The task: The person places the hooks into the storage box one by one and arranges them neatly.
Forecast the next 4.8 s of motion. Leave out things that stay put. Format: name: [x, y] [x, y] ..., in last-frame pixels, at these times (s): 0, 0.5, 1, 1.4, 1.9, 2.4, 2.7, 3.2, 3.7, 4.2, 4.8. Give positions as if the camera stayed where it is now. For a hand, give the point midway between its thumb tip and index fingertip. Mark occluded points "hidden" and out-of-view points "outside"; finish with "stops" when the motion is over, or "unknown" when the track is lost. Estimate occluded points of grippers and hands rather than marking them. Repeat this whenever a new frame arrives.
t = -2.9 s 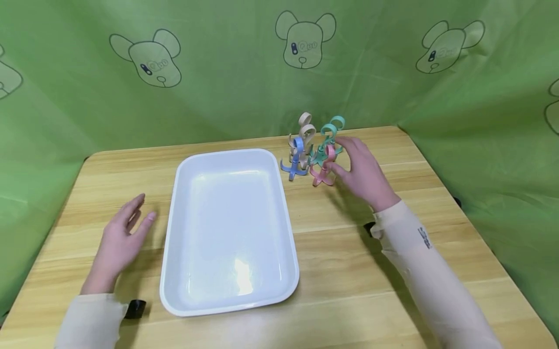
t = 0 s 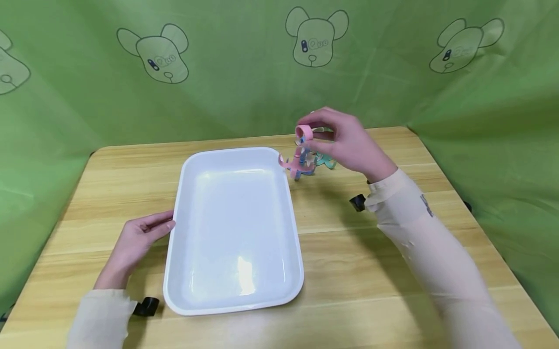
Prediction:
pink plastic hook: [297, 156] [272, 158] [255, 162] [241, 167] [229, 172] [224, 177] stops
right hand: [314, 136] [286, 136] [265, 142] [249, 147] [234, 153] [229, 160] [230, 162] [236, 154] [268, 129] [310, 124] [319, 139]

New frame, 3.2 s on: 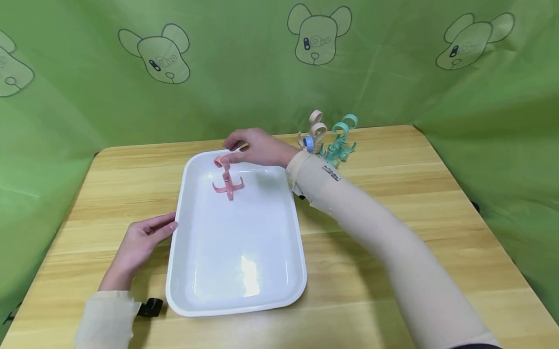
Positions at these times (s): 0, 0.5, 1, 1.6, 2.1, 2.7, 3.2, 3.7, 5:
blue plastic hook: [308, 144] [308, 144] [308, 144] [308, 144] [304, 160] [304, 160] [308, 156] [308, 150] [263, 161]
right hand: [238, 154] [270, 129] [313, 123] [322, 139] [322, 143] [322, 141] [325, 137] [327, 127] [278, 136]

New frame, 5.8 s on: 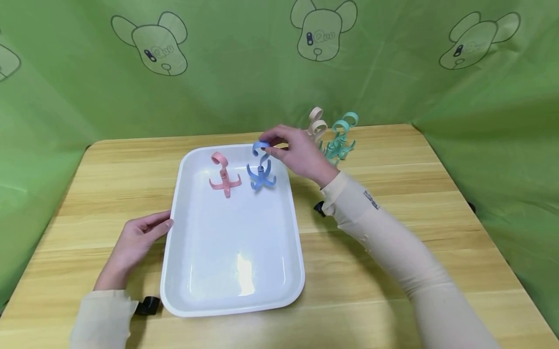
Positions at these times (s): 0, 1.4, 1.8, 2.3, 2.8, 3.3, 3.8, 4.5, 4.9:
green plastic hook: [345, 135] [345, 135] [345, 135] [345, 135] [345, 135] [346, 133] [346, 133] [346, 130] [351, 123]
right hand: [277, 146] [288, 147] [316, 129] [352, 111] [372, 108] [367, 113] [366, 114] [371, 107] [379, 99]

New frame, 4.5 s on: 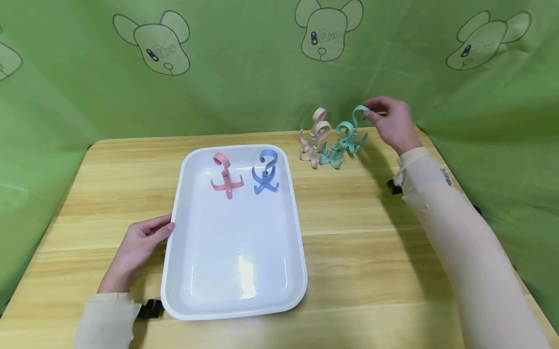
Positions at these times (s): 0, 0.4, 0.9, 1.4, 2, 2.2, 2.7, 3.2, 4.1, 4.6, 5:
green plastic hook: [354, 133] [360, 126] [377, 118] [382, 123] [366, 135] [353, 143] [322, 167] [280, 189] [235, 201] [222, 210] [220, 209]
right hand: [376, 107] [384, 100] [403, 90] [406, 94] [391, 107] [379, 116] [338, 141] [294, 164] [237, 184] [229, 191] [228, 191]

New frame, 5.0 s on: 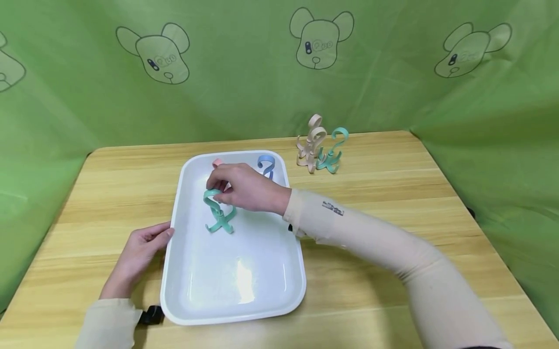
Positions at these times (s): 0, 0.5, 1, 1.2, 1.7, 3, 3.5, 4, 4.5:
right hand: [227, 195] [226, 192] [246, 177] [255, 172] [274, 161] [341, 126] [355, 123] [358, 129] [357, 134]

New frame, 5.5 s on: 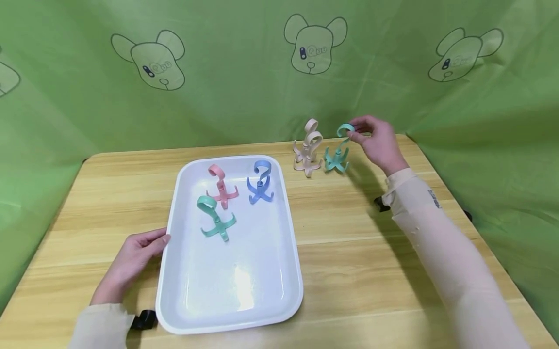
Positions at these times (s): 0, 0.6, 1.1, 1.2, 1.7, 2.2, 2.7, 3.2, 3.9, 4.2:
green plastic hook: [340, 150] [347, 148] [347, 151] [346, 152] [336, 160] [322, 166] [303, 178] [287, 185] [268, 197] [261, 204]
right hand: [361, 130] [369, 125] [369, 127] [368, 128] [358, 134] [342, 142] [319, 154] [301, 160] [279, 175] [276, 182]

